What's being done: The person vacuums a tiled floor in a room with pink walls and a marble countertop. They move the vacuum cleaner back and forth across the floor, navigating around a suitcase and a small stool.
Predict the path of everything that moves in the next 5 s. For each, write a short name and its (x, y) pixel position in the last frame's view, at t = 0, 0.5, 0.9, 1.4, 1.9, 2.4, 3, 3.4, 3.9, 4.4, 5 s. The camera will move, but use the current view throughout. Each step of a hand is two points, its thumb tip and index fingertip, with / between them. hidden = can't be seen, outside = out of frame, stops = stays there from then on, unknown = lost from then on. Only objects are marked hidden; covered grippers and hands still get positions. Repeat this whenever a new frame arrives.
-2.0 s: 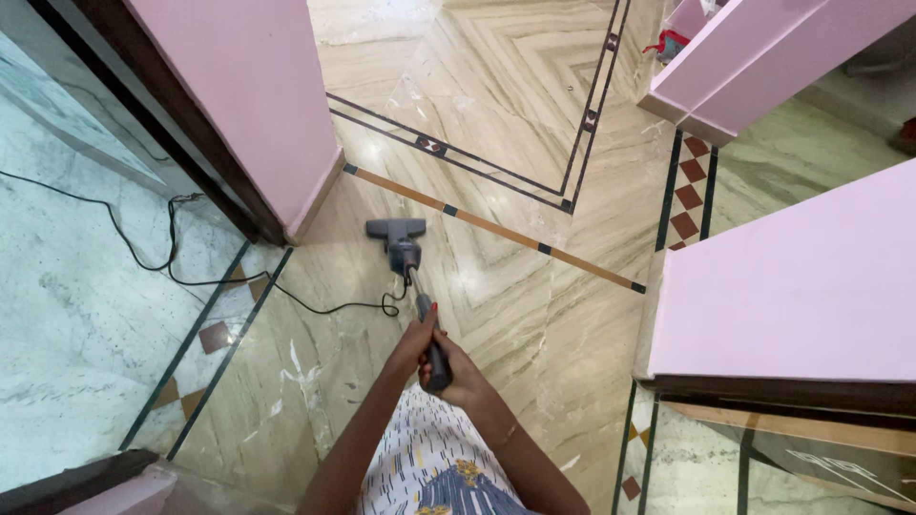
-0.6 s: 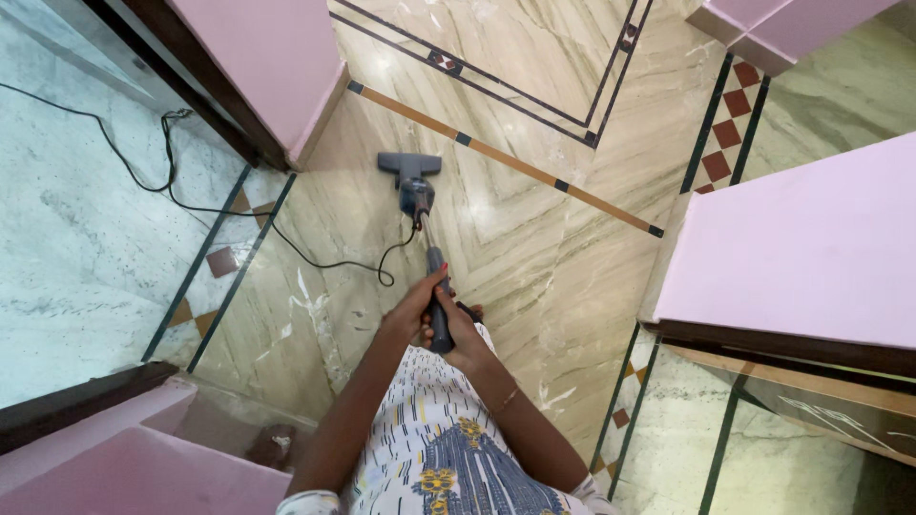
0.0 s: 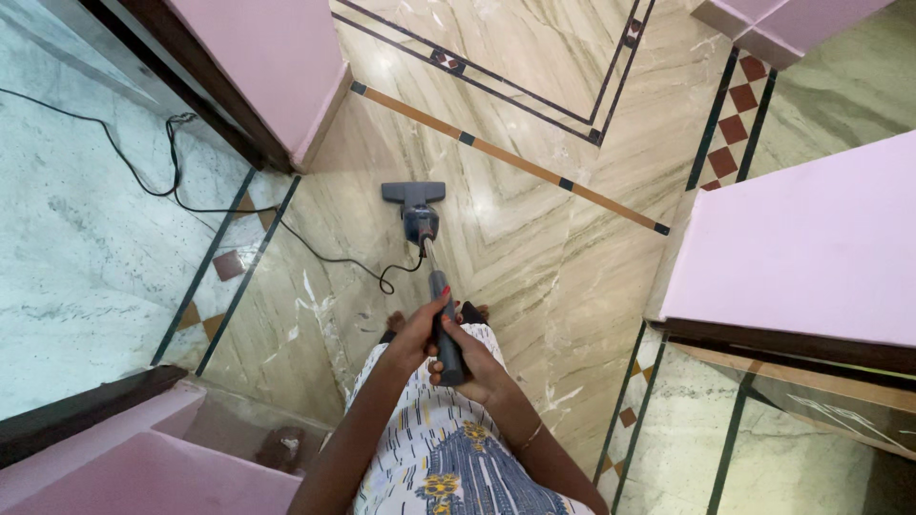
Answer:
gray corded stick vacuum cleaner: (426, 243) (419, 206) (423, 239) (419, 215) (417, 225) (418, 234) (417, 209) (421, 233) (420, 221) (420, 217) (421, 235)
left hand: (444, 291)/(455, 309) (437, 252)/(449, 265) (440, 289)/(455, 308) (445, 277)/(446, 291) (446, 282)/(445, 298) (446, 294)/(446, 310) (452, 268)/(450, 281) (453, 299)/(454, 315) (456, 281)/(453, 295) (457, 279)/(455, 293) (451, 299)/(448, 314)
right hand: (449, 318)/(435, 333) (439, 271)/(430, 290) (446, 316)/(436, 328) (438, 293)/(429, 314) (440, 297)/(428, 314) (441, 311)/(431, 327) (443, 281)/(434, 300) (446, 310)/(435, 328) (450, 294)/(440, 312) (450, 290)/(439, 309) (444, 310)/(433, 326)

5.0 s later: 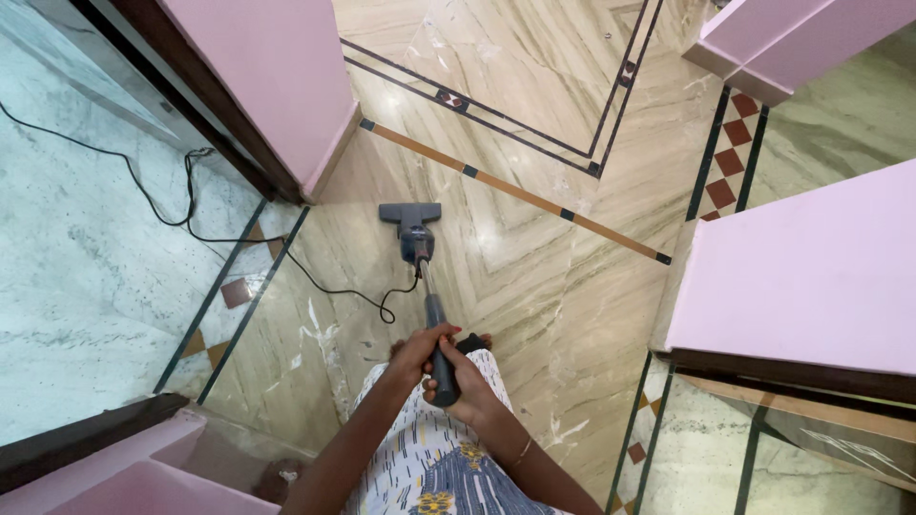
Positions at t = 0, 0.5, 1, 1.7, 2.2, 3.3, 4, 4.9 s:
gray corded stick vacuum cleaner: (424, 265) (426, 261) (424, 251) (421, 263) (426, 269) (434, 284) (435, 277) (436, 269)
left hand: (453, 327)/(449, 343) (457, 304)/(462, 319) (444, 295)/(452, 311) (438, 312)/(443, 326) (450, 312)/(457, 326) (460, 334)/(464, 348) (464, 330)/(460, 347) (463, 315)/(464, 330)
right hand: (446, 339)/(434, 355) (453, 327)/(441, 343) (446, 319)/(431, 336) (427, 341)/(420, 350) (440, 337)/(437, 345) (448, 361)/(441, 368) (448, 355)/(441, 368) (450, 350)/(445, 358)

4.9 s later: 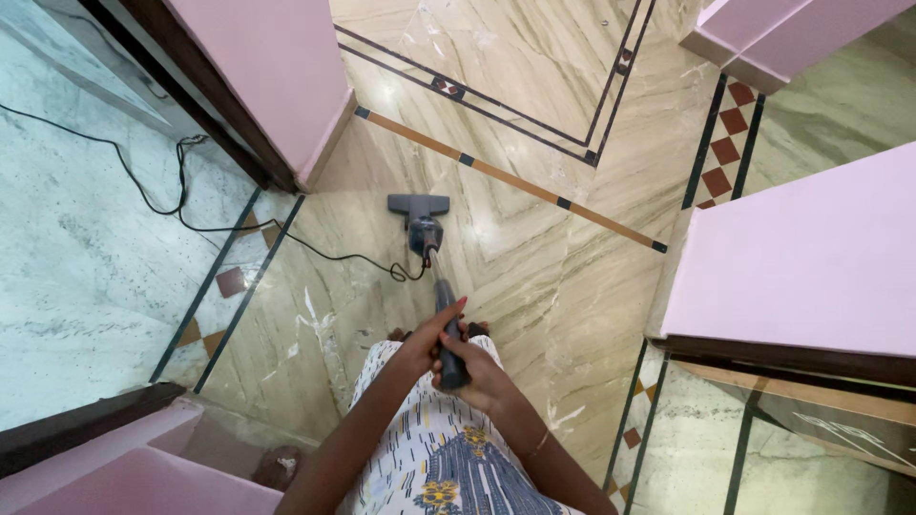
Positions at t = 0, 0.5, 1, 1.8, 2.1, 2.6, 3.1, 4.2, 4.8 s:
gray corded stick vacuum cleaner: (432, 255) (429, 222) (432, 259) (430, 258) (428, 239) (424, 249) (420, 230) (423, 231) (429, 265)
left hand: (459, 301)/(461, 316) (450, 271)/(454, 284) (458, 306)/(461, 322) (455, 304)/(476, 319) (444, 279)/(457, 292) (440, 295)/(468, 319) (429, 255)/(441, 273) (441, 273)/(452, 288) (442, 316)/(469, 345)
right hand: (447, 336)/(441, 343) (438, 300)/(433, 307) (430, 367)/(428, 361) (418, 378)/(439, 336) (423, 342)/(428, 310) (427, 365)/(432, 334) (414, 319)/(417, 295) (418, 332)/(427, 322) (418, 385)/(429, 382)

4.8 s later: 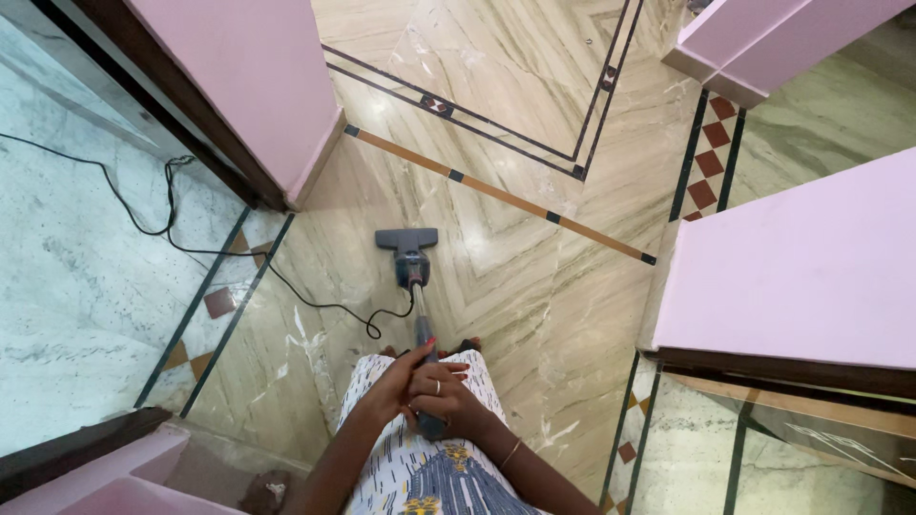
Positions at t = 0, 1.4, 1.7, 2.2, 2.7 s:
gray corded stick vacuum cleaner: (417, 289) (415, 241) (414, 256) (415, 259) (417, 269)
left hand: (430, 340)/(458, 368) (425, 282)/(439, 294) (432, 295)/(444, 319) (430, 325)/(441, 332) (435, 308)/(447, 328)
right hand: (405, 413)/(416, 409) (403, 355)/(420, 315) (410, 370)/(430, 325) (422, 339)/(413, 358) (437, 332)/(424, 348)

